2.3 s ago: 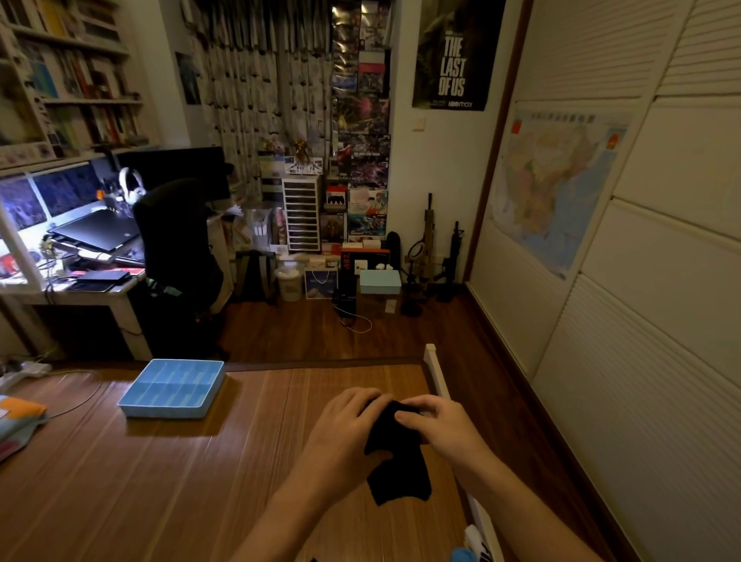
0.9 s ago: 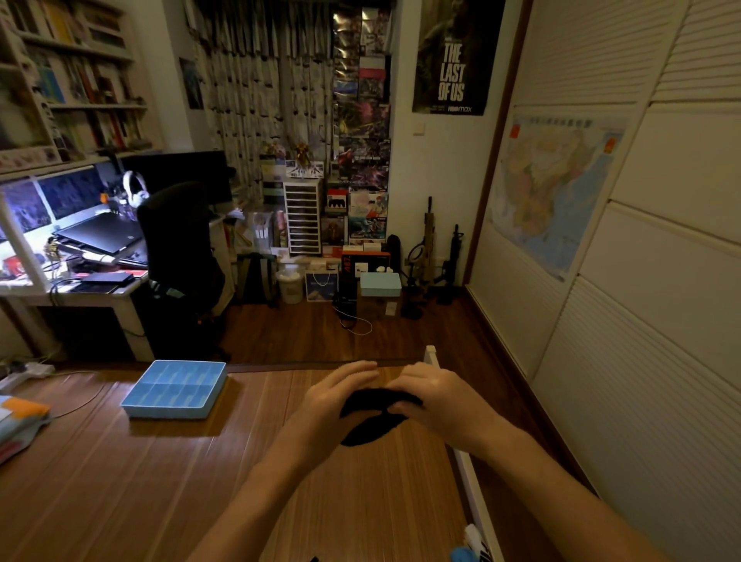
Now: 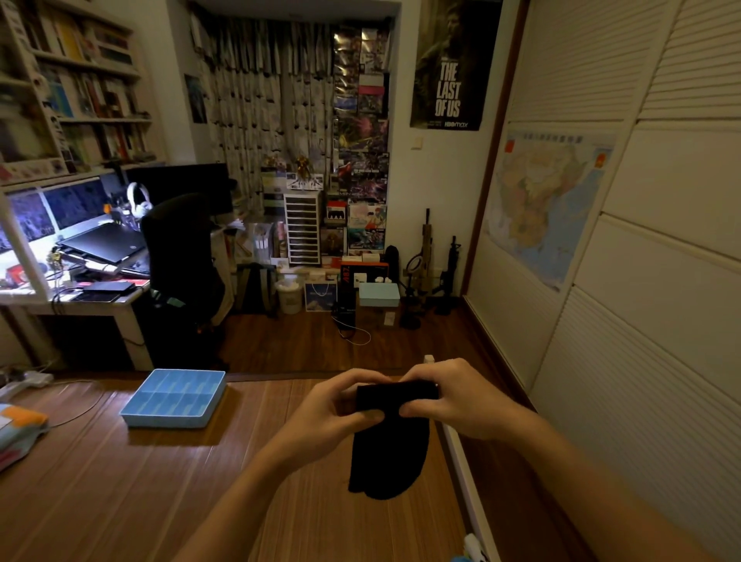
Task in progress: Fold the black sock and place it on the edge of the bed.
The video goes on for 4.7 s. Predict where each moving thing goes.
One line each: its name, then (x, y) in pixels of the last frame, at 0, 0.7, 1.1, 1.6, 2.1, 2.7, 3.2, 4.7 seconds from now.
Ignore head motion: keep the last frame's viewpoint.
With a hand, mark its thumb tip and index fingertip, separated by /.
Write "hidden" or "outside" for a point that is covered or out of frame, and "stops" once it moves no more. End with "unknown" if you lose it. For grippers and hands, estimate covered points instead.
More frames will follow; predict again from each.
plain black sock: (390, 438) (389, 431) (393, 430) (392, 427) (392, 415) (391, 406) (400, 427) (393, 532)
left hand: (375, 409)/(384, 375) (373, 410)/(382, 378) (377, 400)/(386, 378) (391, 420)/(393, 385) (392, 428)/(396, 386) (396, 418)/(400, 380) (398, 426)/(402, 398) (385, 523)/(386, 521)
right hand: (404, 402)/(393, 384) (405, 401)/(390, 378) (408, 403)/(396, 377) (404, 415)/(393, 391) (393, 437)/(384, 396) (395, 410)/(391, 373) (394, 435)/(393, 412) (392, 538)/(394, 527)

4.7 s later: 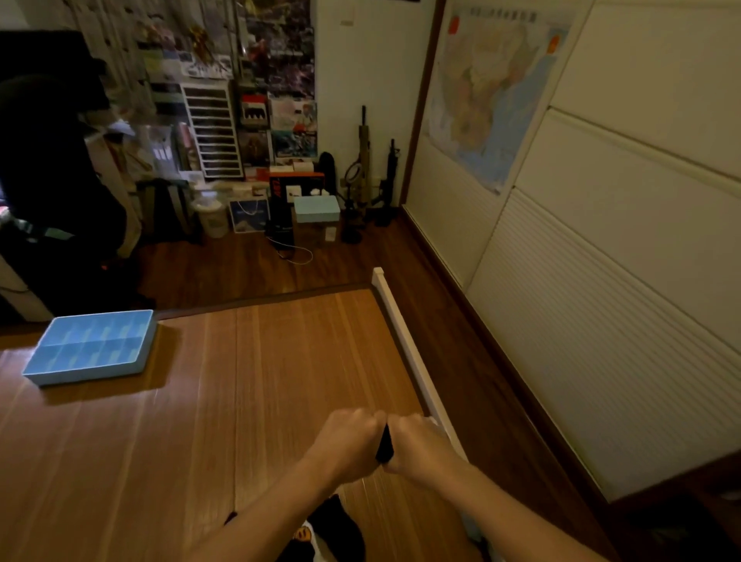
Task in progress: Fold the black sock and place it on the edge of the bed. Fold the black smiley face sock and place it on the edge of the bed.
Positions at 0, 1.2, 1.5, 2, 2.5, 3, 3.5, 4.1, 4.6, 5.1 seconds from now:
plain black sock: (384, 445) (446, 492) (443, 493) stops
black smiley face sock: (337, 527) (337, 527) (337, 527) (337, 527) (337, 527) (302, 510) (216, 542) (224, 550) (302, 467) (381, 386)
black smiley face sock: hidden (267, 548) (267, 548) (267, 548) (267, 548) (267, 548) (275, 552) (276, 514) (305, 461) (376, 384)
left hand: (376, 439)/(377, 437) (433, 511)/(418, 480) (423, 528)/(415, 509) (383, 520)/(390, 510) (259, 535)/(273, 536) (274, 522)/(290, 526) (213, 539)/(205, 532) (224, 548)/(196, 537) (292, 442)/(304, 446) (380, 389)/(388, 386)
right hand: (385, 450)/(385, 440) (441, 503)/(450, 503) (437, 507)/(453, 501) (397, 514)/(400, 494) (325, 523)/(332, 502) (304, 516)/(302, 505) (301, 552)/(312, 543) (299, 497)/(297, 505) (285, 524)/(285, 514) (373, 353)/(369, 350)

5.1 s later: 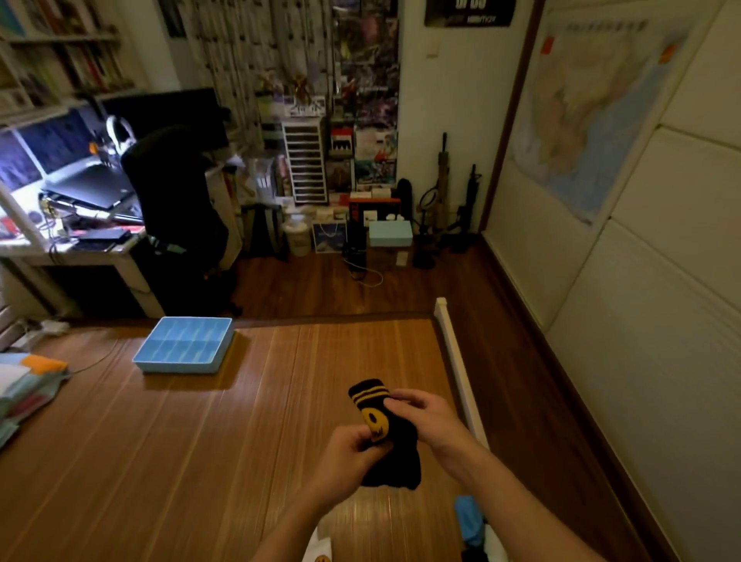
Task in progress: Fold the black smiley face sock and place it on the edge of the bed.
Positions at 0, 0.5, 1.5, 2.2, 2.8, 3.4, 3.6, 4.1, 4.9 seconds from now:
black smiley face sock: (388, 438) (419, 434) (388, 383) (387, 393) (429, 377) (411, 412) (390, 430) (391, 427) (402, 419)
black smiley face sock: (388, 433) (422, 427) (391, 379) (391, 393) (428, 377) (411, 412) (390, 430) (391, 427) (403, 419)
left hand: (386, 441)/(397, 439) (402, 391)/(415, 393) (373, 342)/(389, 338) (372, 348)/(387, 333) (389, 411)/(404, 404) (381, 446)/(396, 433) (379, 434)/(396, 427) (371, 393)/(402, 412) (396, 444)/(407, 423)
right hand: (384, 400)/(383, 395) (414, 397)/(410, 393) (400, 333)/(402, 334) (399, 331)/(408, 318) (474, 276)/(469, 278) (446, 363)/(443, 349) (402, 428)/(386, 403) (396, 446)/(376, 410) (415, 363)/(403, 365)

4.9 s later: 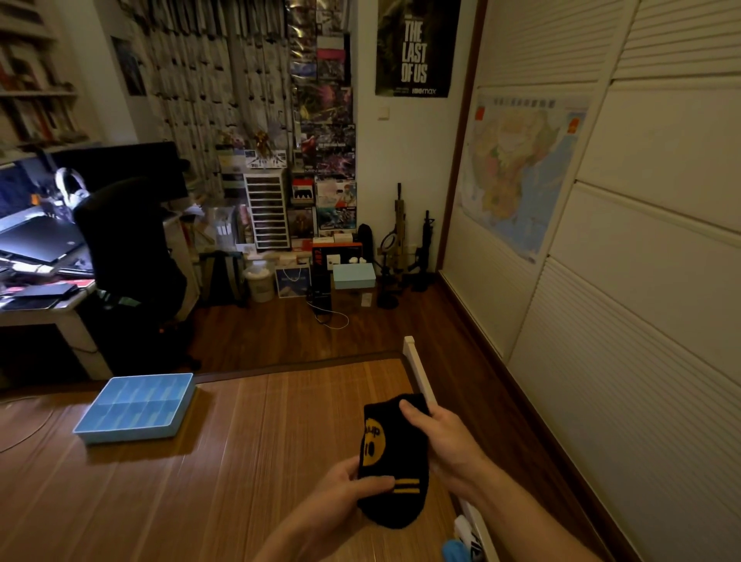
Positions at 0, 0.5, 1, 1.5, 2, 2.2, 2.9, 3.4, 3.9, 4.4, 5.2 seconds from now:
black smiley face sock: (394, 460) (380, 457) (389, 444) (398, 449) (417, 443) (408, 438) (403, 439) (395, 448) (391, 456) (395, 450) (390, 458)
black smiley face sock: (394, 460) (380, 457) (389, 444) (398, 449) (417, 443) (408, 438) (403, 439) (395, 448) (391, 456) (395, 450) (390, 458)
left hand: (392, 487)/(398, 464) (370, 431)/(399, 446) (352, 406)/(398, 419) (389, 456)/(399, 427) (390, 414)/(410, 428) (400, 436)/(420, 430) (398, 483)/(407, 426) (394, 440)/(399, 435) (394, 426)/(402, 437) (394, 428)/(404, 440) (387, 421)/(398, 427)
right hand: (403, 402)/(390, 406) (415, 391)/(387, 396) (392, 395)/(389, 395) (392, 393)/(387, 371) (412, 376)/(403, 397) (421, 369)/(407, 382) (421, 377)/(406, 391) (417, 385)/(399, 389) (412, 390)/(403, 390) (413, 384)/(403, 398) (404, 409)/(397, 395)

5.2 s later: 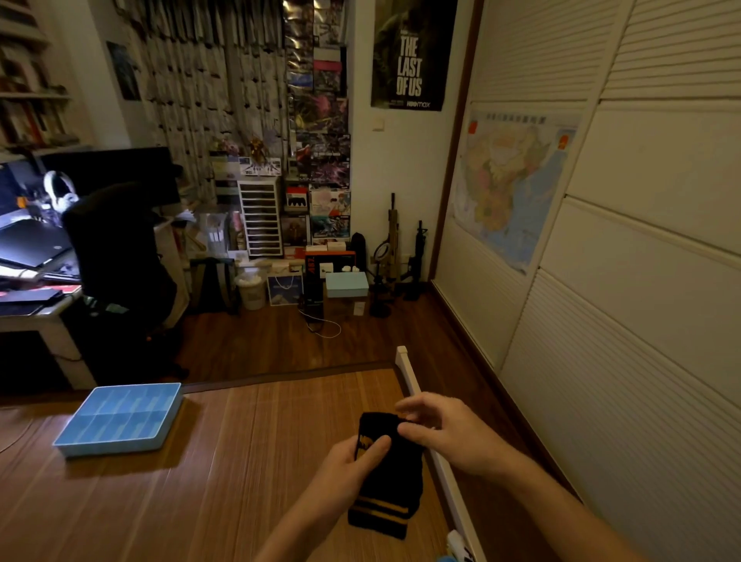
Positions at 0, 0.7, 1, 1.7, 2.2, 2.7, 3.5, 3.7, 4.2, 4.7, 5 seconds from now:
black smiley face sock: (387, 474) (396, 480) (395, 477) (394, 473) (393, 460) (391, 458) (396, 459) (397, 469) (411, 482) (400, 503) (401, 521)
black smiley face sock: (387, 474) (396, 480) (395, 477) (394, 473) (393, 460) (391, 458) (396, 459) (397, 469) (411, 482) (400, 503) (401, 521)
left hand: (384, 436)/(395, 442) (386, 421)/(409, 442) (388, 441)/(393, 432) (384, 448)/(384, 414) (383, 433)/(386, 413) (387, 451)/(382, 405) (401, 480)/(409, 433) (407, 490)/(412, 463) (414, 480)/(417, 463) (400, 492)/(400, 486) (402, 513)/(399, 504)
right hand: (402, 424)/(394, 409) (396, 447)/(386, 431) (400, 446)/(392, 426) (401, 438)/(393, 429) (400, 451)/(389, 428) (399, 451)/(389, 425) (397, 472)/(388, 441) (394, 500)/(391, 468) (409, 491)/(407, 467) (394, 502)/(390, 480) (401, 523)/(406, 520)

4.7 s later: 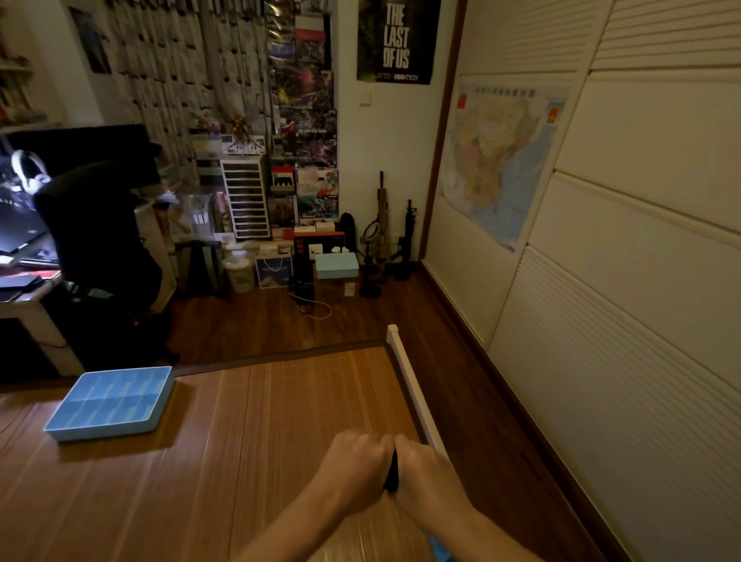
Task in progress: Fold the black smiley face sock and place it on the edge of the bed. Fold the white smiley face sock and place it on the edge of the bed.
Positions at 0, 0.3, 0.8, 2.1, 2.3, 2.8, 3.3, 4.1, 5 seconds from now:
black smiley face sock: (391, 470) (392, 487) (374, 518) outside outside outside outside outside outside
black smiley face sock: (391, 470) (392, 487) (374, 518) outside outside outside outside outside outside
left hand: (391, 460)/(391, 455) (393, 480)/(390, 472) (379, 551)/(384, 542) outside outside outside outside outside outside
right hand: (385, 470)/(381, 449) (392, 489)/(397, 486) (384, 533)/(370, 512) outside outside outside outside outside outside

